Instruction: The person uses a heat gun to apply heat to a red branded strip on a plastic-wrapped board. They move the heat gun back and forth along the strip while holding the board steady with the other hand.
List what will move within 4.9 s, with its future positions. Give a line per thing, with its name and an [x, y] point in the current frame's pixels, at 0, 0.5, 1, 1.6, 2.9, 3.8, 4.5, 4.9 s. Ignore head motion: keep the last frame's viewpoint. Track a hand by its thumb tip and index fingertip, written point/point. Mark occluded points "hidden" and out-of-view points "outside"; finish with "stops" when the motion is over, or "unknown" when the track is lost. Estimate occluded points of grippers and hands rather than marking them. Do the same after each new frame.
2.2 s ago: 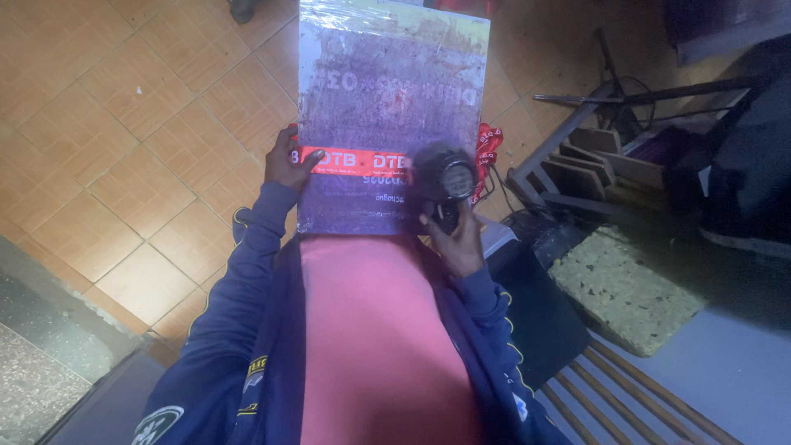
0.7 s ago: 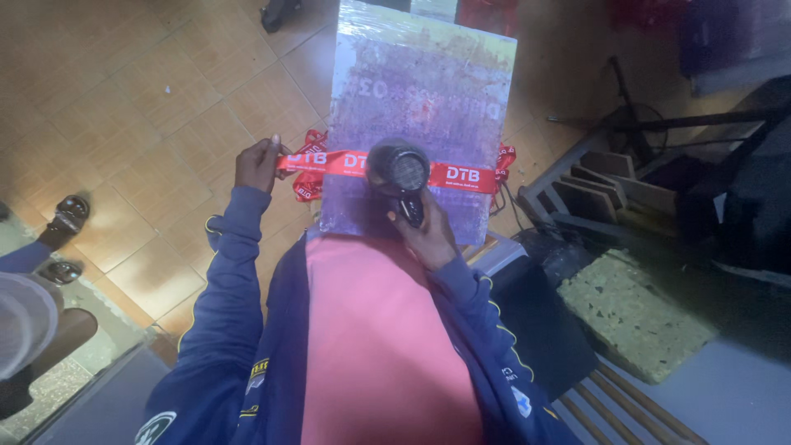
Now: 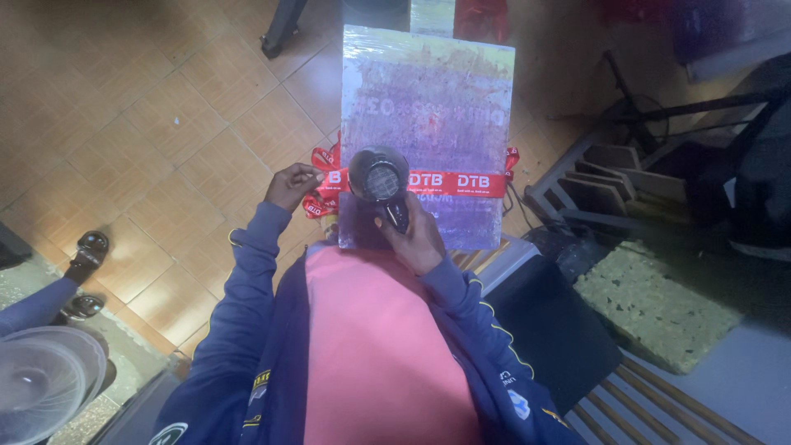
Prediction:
black heat gun: [379, 179] [412, 182] [455, 189] [463, 183] [497, 184] [472, 193] [437, 194] [382, 186]
left hand: [323, 179]/[320, 170] [306, 168]/[304, 164] [315, 160]/[319, 162] [333, 170]/[327, 163] [322, 166]/[321, 164] [365, 173]/[339, 167] [310, 165]/[315, 181] [297, 174]/[302, 178]
right hand: [377, 221]/[390, 200] [402, 222]/[416, 201] [444, 227]/[458, 206] [451, 225]/[463, 206] [477, 216]/[485, 209] [457, 228]/[464, 213] [428, 239]/[435, 219] [388, 227]/[399, 209]

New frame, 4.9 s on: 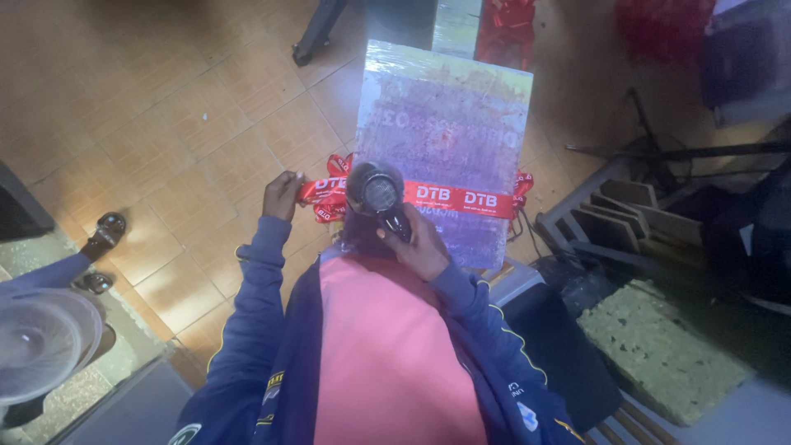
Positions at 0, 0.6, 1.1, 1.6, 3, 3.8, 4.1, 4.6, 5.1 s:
black heat gun: [376, 192] [487, 205] [463, 205] [481, 201] [447, 195] [449, 204] [468, 209] [435, 210] [439, 208]
left hand: [300, 174]/[305, 178] [348, 177]/[340, 173] [353, 178]/[339, 181] [292, 164]/[281, 159] [368, 177]/[352, 164] [367, 177]/[352, 166] [345, 172]/[339, 178] [342, 181]/[339, 182] [347, 181]/[342, 173]
right hand: [377, 233]/[391, 216] [466, 235]/[482, 217] [448, 238]/[461, 217] [463, 231]/[472, 225] [434, 229]/[443, 210] [433, 239]/[444, 222] [451, 246]/[464, 229] [427, 247]/[441, 226] [419, 240]/[433, 226]

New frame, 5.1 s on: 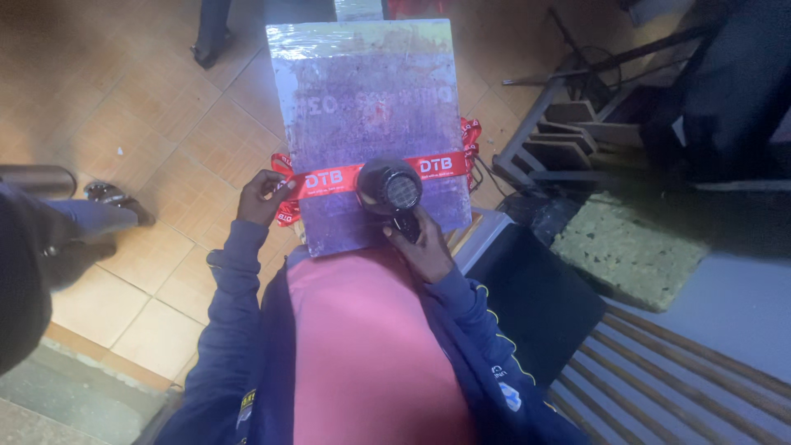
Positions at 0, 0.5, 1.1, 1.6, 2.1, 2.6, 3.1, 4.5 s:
black heat gun: [391, 189] [387, 190] [397, 192] [430, 192] [410, 188] [426, 176] [417, 164] [460, 159]
left hand: [292, 184]/[283, 177] [295, 181]/[287, 176] [290, 183]/[278, 178] [299, 180]/[289, 177] [303, 182]/[292, 182] [303, 190]/[288, 182] [309, 196]/[295, 188] [296, 184]/[286, 180]
right hand: [380, 228]/[390, 208] [375, 229]/[387, 210] [390, 231]/[407, 207] [406, 225]/[425, 211] [390, 224]/[413, 202] [403, 209]/[415, 202] [392, 195]/[409, 186] [452, 197]/[479, 177]

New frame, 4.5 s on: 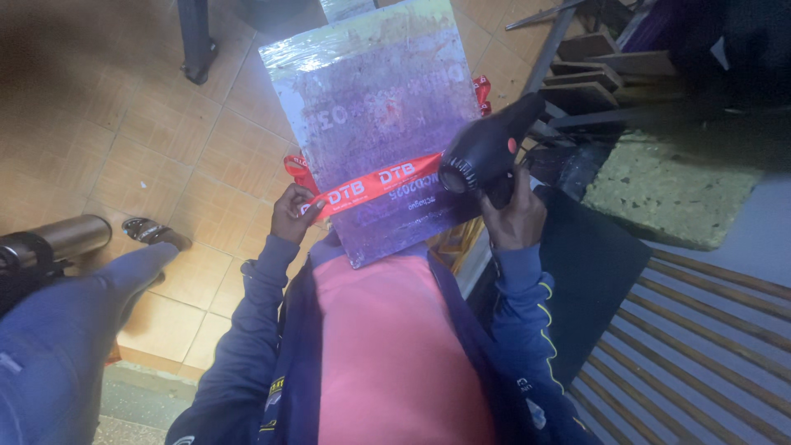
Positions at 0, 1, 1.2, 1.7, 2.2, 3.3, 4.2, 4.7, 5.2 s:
black heat gun: [486, 151] [432, 195] [407, 203] [439, 191] [407, 204] [435, 199] [397, 204] [414, 203] [444, 196]
left hand: [321, 201]/[310, 198] [322, 203]/[310, 198] [324, 201]/[313, 196] [322, 202]/[315, 198] [313, 208]/[301, 205] [318, 213]/[312, 207] [314, 204]/[314, 205] [318, 210]/[313, 202] [294, 225]/[291, 217]
right hand: [483, 191]/[509, 167] [425, 238]/[436, 217] [406, 248]/[416, 214] [429, 228]/[445, 203] [404, 246]/[416, 215] [421, 236]/[431, 223] [393, 242]/[400, 215] [407, 244]/[419, 215] [428, 236]/[434, 220]

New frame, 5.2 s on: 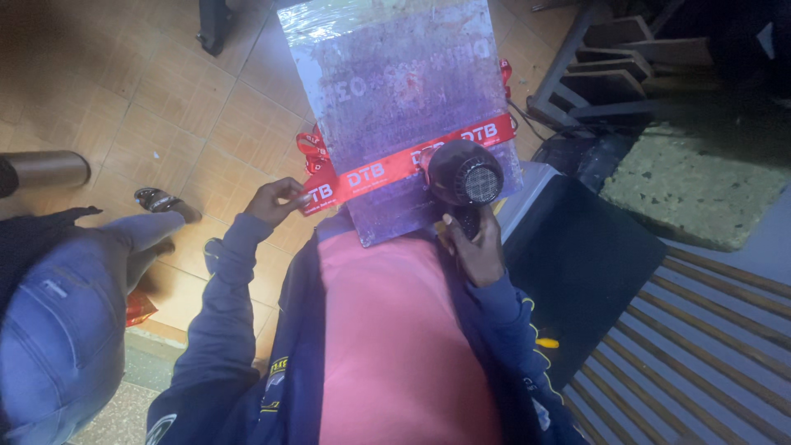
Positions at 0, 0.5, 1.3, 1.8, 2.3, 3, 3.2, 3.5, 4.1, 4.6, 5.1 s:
black heat gun: [466, 178] [467, 174] [449, 177] [411, 182] [424, 186] [442, 174] [454, 172] [450, 176] [438, 185] [420, 198] [436, 192]
left hand: [309, 199]/[306, 192] [356, 183]/[335, 183] [381, 162]/[322, 124] [317, 168]/[332, 181] [341, 190]/[337, 179] [374, 191]/[354, 173] [368, 191]/[348, 185] [346, 182]/[342, 184] [309, 167]/[327, 183] [288, 159]/[323, 168] [310, 165]/[334, 173]
right hand: [446, 217]/[454, 202] [448, 212]/[456, 202] [431, 218]/[438, 206] [405, 221]/[413, 195] [416, 224]/[427, 200] [429, 216]/[435, 201] [439, 211]/[444, 200] [435, 214]/[442, 201] [428, 225]/[435, 210] [415, 236]/[427, 209] [422, 233]/[436, 201]

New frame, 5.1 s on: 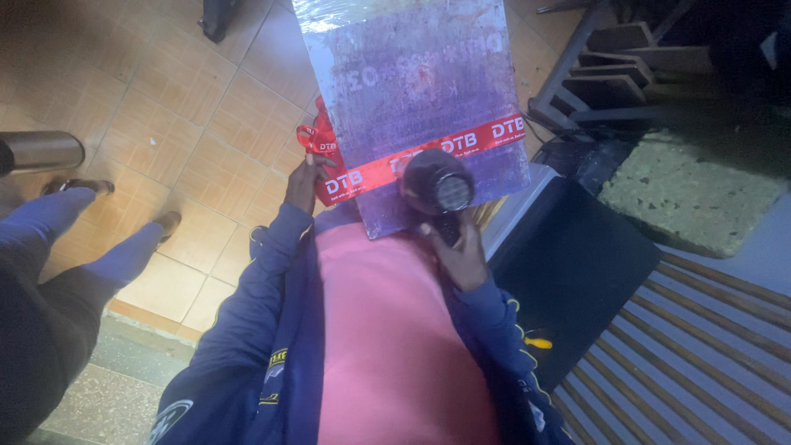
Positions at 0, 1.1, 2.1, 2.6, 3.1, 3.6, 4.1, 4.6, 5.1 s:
black heat gun: [438, 187] [450, 174] [466, 178] [463, 175] [461, 164] [454, 178] [448, 182] [443, 180] [483, 169]
red DTB branded ribbon: [426, 155] [430, 156] [431, 156] [430, 158] [428, 159] [426, 158] [428, 157] [430, 154] [408, 165]
left hand: [310, 157]/[335, 165] [331, 162]/[341, 175] [339, 167]/[337, 174] [319, 159]/[330, 174] [317, 158]/[328, 174] [315, 152]/[331, 171] [319, 152]/[333, 170] [324, 156]/[337, 171] [289, 169]/[298, 175]
right hand: [423, 228]/[438, 196] [433, 217]/[441, 203] [443, 216]/[455, 203] [446, 210]/[455, 197] [441, 202]/[448, 193] [435, 219]/[444, 206] [433, 224]/[438, 207] [428, 224]/[437, 203] [463, 204]/[478, 185]

